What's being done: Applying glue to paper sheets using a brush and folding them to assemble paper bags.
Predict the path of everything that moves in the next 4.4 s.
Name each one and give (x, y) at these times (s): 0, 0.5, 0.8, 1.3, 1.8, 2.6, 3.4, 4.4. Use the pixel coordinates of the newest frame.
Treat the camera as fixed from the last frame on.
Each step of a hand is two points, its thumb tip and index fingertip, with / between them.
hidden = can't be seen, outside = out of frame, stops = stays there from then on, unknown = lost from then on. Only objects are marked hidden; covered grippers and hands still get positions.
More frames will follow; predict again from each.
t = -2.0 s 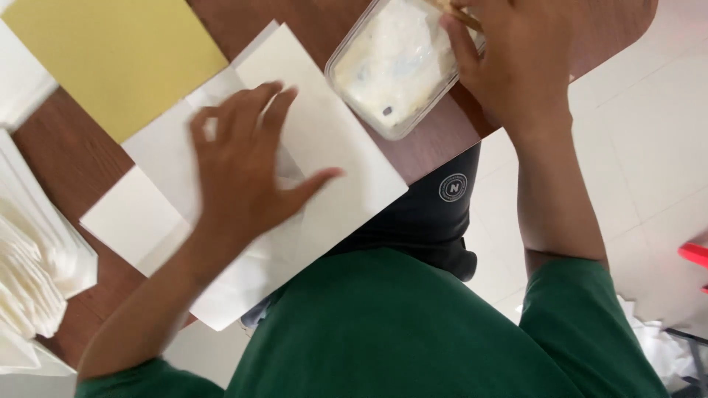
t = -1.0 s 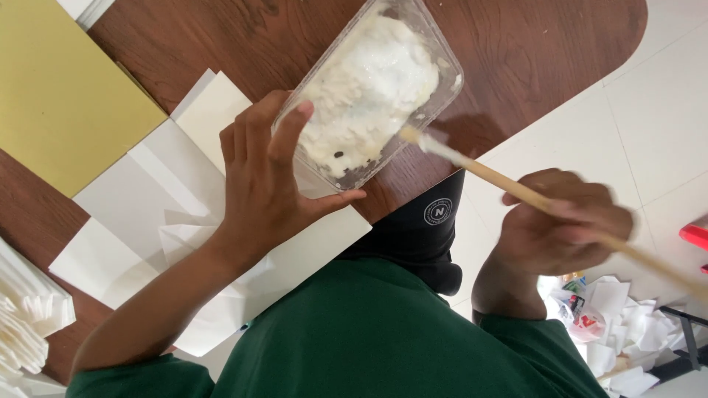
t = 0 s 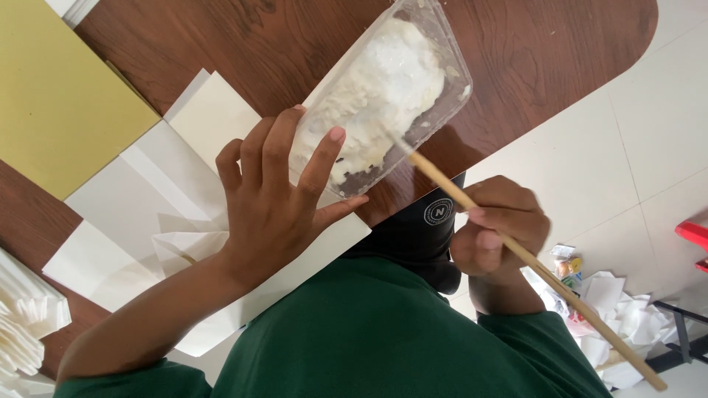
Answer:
wooden glue brush: (524, 256) (506, 273) (475, 279) (491, 252) (508, 257) (434, 168) (257, 333) (257, 312)
partly folded white paper bag: (163, 219) (163, 219) (163, 219) (163, 219) (163, 219) (190, 225) (195, 218) (198, 221)
left hand: (382, 192)/(337, 137) (384, 193)/(336, 126) (378, 194)/(337, 119) (369, 200)/(324, 102) (370, 198)/(321, 101) (176, 262)/(156, 245) (159, 231)/(145, 238) (163, 228)/(150, 238)
right hand: (490, 231)/(479, 215) (477, 246)/(465, 231) (459, 260)/(448, 242) (461, 230)/(456, 219) (489, 246)/(490, 231) (478, 192)/(462, 182) (230, 314)/(238, 305) (234, 308)/(250, 287)

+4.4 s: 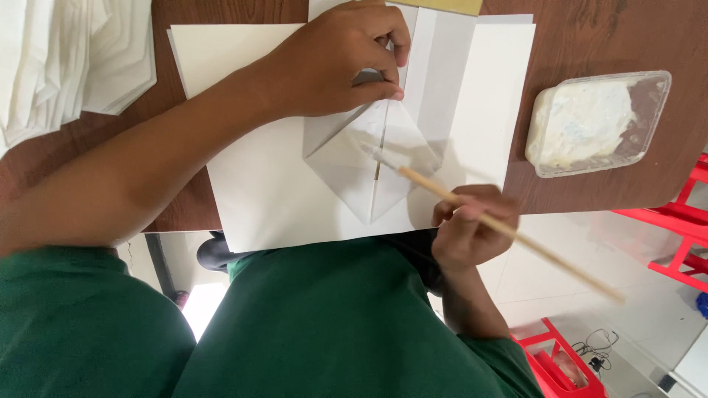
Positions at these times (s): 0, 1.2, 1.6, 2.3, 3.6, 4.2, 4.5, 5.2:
wooden glue brush: (490, 222) (491, 206) (485, 215) (524, 170) (525, 171) (525, 171) (512, 208) (487, 213)
right hand: (471, 207)/(463, 199) (468, 185)/(468, 178) (466, 190)/(469, 187) (529, 157)/(507, 167) (525, 156)/(506, 168) (530, 158)/(509, 169) (504, 192)/(491, 190) (465, 196)/(466, 184)

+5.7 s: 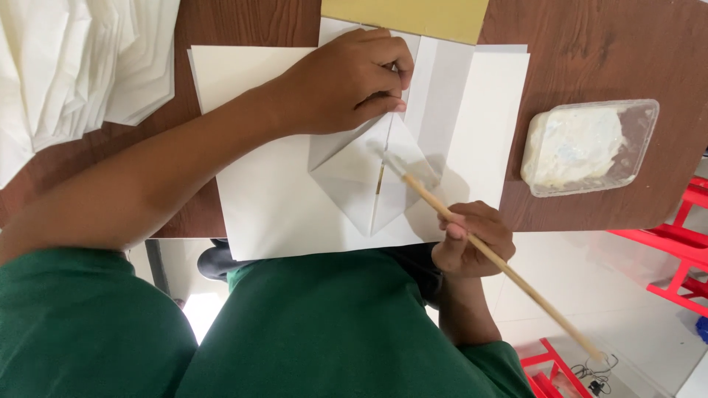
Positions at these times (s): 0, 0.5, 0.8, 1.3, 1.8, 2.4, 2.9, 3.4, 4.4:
wooden glue brush: (485, 250) (477, 246) (525, 255) (503, 235) (546, 182) (529, 237) (538, 224) (515, 242) (610, 156)
left hand: (404, 100)/(383, 105) (405, 101)/(386, 98) (404, 103)/(381, 105) (402, 102)/(384, 102) (403, 103)/(386, 98) (411, 105)/(385, 103) (412, 103)/(390, 102) (412, 173)/(423, 127) (596, 110)/(595, 106)
right hand: (454, 225)/(452, 214) (459, 230)/(461, 221) (488, 229)/(480, 219) (477, 213)/(470, 207) (508, 168)/(500, 164) (487, 207)/(481, 200) (494, 192)/(483, 181) (493, 224)/(497, 220) (669, 199)/(669, 198)

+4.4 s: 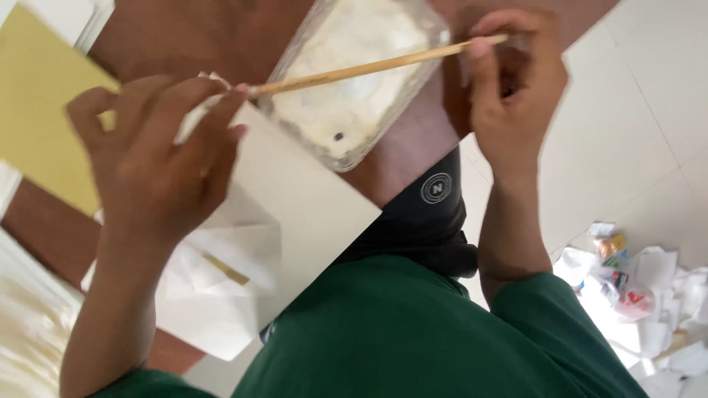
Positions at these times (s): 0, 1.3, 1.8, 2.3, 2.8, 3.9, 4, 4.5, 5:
wooden glue brush: (360, 70) (427, 16) stops
partly folded white paper bag: (205, 234) (189, 231) (184, 235) (195, 234) (208, 228) (203, 228) (203, 228) (196, 229) (214, 250)
left hand: (230, 107)/(234, 99) (182, 267)/(170, 278) (177, 270)/(172, 276) (193, 269)/(191, 271) (214, 283)/(216, 266) (214, 287)/(220, 270) (211, 287)/(219, 270) (212, 293)/(223, 276) (232, 303)/(224, 282)
right hand: (483, 32)/(492, 24) (221, 236)/(215, 234) (214, 263)/(206, 275) (229, 290)/(214, 270) (255, 295)/(227, 269) (253, 306)/(221, 279) (259, 304)/(226, 279) (267, 296)/(245, 279) (257, 295)/(268, 294)

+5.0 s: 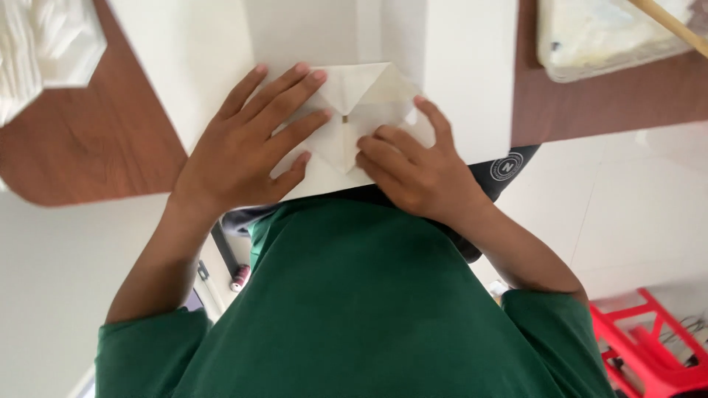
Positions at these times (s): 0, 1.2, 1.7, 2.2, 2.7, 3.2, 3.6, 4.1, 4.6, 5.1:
wooden glue brush: (667, 20) (667, 20) (667, 20) (667, 20) (667, 20) (667, 20) (667, 20) (667, 20) (667, 20) (602, 18)
partly folded white paper bag: (338, 72) (343, 36) (344, 33) (349, 36) (349, 45) (350, 64) (351, 71) (350, 66) (333, 9) (333, 9)
left hand: (312, 145)/(327, 115) (317, 137)/(325, 134) (324, 131)/(316, 127) (326, 119)/(317, 120) (327, 116)/(343, 83) (336, 121)/(337, 72) (345, 152)/(343, 64) (349, 152)/(356, 93) (364, 129)/(342, 112) (531, 91)/(497, 79)
right hand: (357, 153)/(369, 159) (369, 139)/(377, 135) (373, 115)/(389, 120) (368, 98)/(387, 113) (375, 102)/(397, 94) (363, 109)/(385, 80) (353, 167)/(378, 94) (413, 145)/(409, 148) outside outside

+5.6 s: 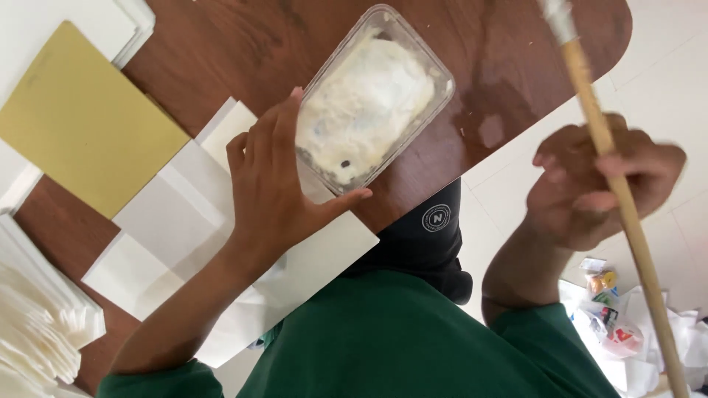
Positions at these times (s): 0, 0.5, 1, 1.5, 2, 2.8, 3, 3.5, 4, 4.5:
wooden glue brush: (619, 193) (488, 206) (498, 221) (490, 250) (511, 220) (322, 371) outside outside outside outside
clear plastic glue tub: (373, 99) (376, 104) (381, 103) (379, 98) (372, 105) (344, 150) stops
left hand: (374, 193)/(294, 97) (384, 184)/(323, 137) (386, 185)/(313, 131) (388, 189)/(310, 117) (394, 191)/(312, 107) (288, 229)/(259, 201) (216, 287)/(207, 274) (233, 305)/(216, 274) (230, 305)/(215, 274) (217, 305)/(212, 275)
right hand: (602, 179)/(617, 162) (468, 197)/(461, 190) (476, 209)/(466, 198) (449, 226)/(440, 209) (472, 210)/(464, 205) (480, 296)/(484, 268) (389, 344)/(393, 313) (319, 376)/(326, 349) (312, 370)/(319, 339) (300, 366)/(316, 336)

